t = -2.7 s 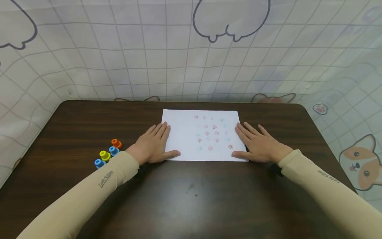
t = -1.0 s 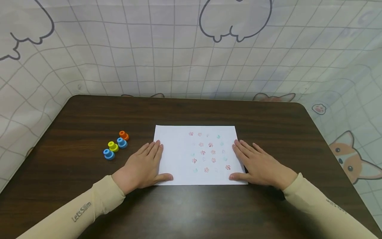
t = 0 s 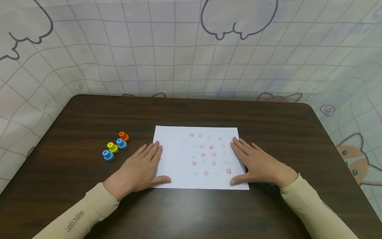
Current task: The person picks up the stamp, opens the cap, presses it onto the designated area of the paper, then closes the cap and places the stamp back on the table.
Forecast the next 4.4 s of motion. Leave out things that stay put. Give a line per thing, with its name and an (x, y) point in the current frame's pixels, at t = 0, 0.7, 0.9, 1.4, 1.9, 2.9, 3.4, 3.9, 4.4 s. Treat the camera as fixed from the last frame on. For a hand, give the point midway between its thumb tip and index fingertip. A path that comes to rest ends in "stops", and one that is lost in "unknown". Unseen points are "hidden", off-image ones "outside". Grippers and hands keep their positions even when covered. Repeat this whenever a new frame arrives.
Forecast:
orange stamp: (122, 135) (122, 135) (122, 135) (122, 135) (123, 136) (117, 133) (116, 128) (117, 124) (124, 120)
orange stamp cap: (125, 139) (125, 139) (125, 139) (125, 139) (125, 138) (120, 135) (119, 130) (121, 126) (129, 123)
left hand: (167, 162) (140, 131) (128, 127) (127, 130) (125, 131) (121, 130) (120, 125) (121, 121) (127, 116)

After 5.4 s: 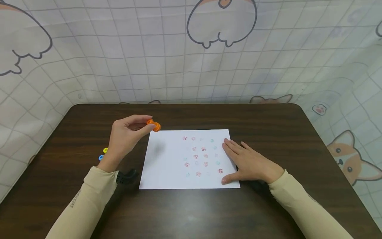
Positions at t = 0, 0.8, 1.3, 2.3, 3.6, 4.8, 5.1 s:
orange stamp: (153, 124) (179, 129) (192, 137) (201, 150) (206, 144) stops
orange stamp cap: (157, 127) (184, 133) (196, 140) (204, 153) (212, 146) (214, 149) (215, 149)
left hand: (154, 123) (180, 128) (192, 135) (201, 147) (204, 142) (208, 145) (208, 145)
right hand: (220, 161) (221, 161) (221, 160) (218, 158) (214, 147) stops

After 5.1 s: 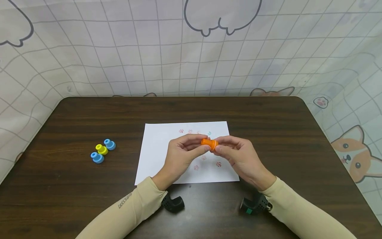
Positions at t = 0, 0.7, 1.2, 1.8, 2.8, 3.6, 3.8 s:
orange stamp: (207, 143) (207, 140) (209, 141) (214, 150) (220, 163) (225, 167) (225, 168)
orange stamp cap: (214, 146) (217, 142) (225, 135) (235, 128) (240, 125) (243, 119) (243, 118)
left hand: (208, 142) (206, 138) (208, 139) (215, 148) (220, 161) (226, 166) (226, 167)
right hand: (213, 144) (216, 140) (224, 133) (234, 126) (240, 123) (243, 117) (243, 118)

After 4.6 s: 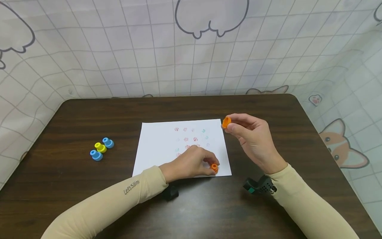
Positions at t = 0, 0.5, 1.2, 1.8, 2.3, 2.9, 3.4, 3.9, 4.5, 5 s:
orange stamp: (214, 168) (214, 169) (214, 168) (211, 158) (200, 149) (193, 148) (191, 146) (193, 147) stops
orange stamp cap: (226, 122) (224, 125) (226, 124) (225, 124) (221, 128) (212, 137) (206, 142) (203, 148) stops
left hand: (215, 168) (214, 169) (215, 169) (213, 158) (201, 149) (194, 147) (192, 145) (194, 146) stops
right hand: (226, 122) (223, 125) (225, 123) (225, 124) (219, 127) (212, 136) (206, 143) (201, 148) stops

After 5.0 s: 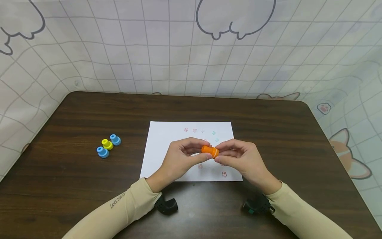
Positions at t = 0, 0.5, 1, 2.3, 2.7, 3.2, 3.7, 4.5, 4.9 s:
orange stamp: (208, 151) (208, 152) (207, 153) (205, 155) (202, 155) (192, 153) (173, 151) (128, 157) (105, 158)
orange stamp cap: (215, 153) (215, 153) (214, 155) (212, 158) (209, 158) (198, 155) (179, 153) (135, 159) (112, 158)
left hand: (209, 150) (209, 150) (208, 152) (206, 155) (203, 154) (194, 152) (175, 150) (132, 156) (110, 158)

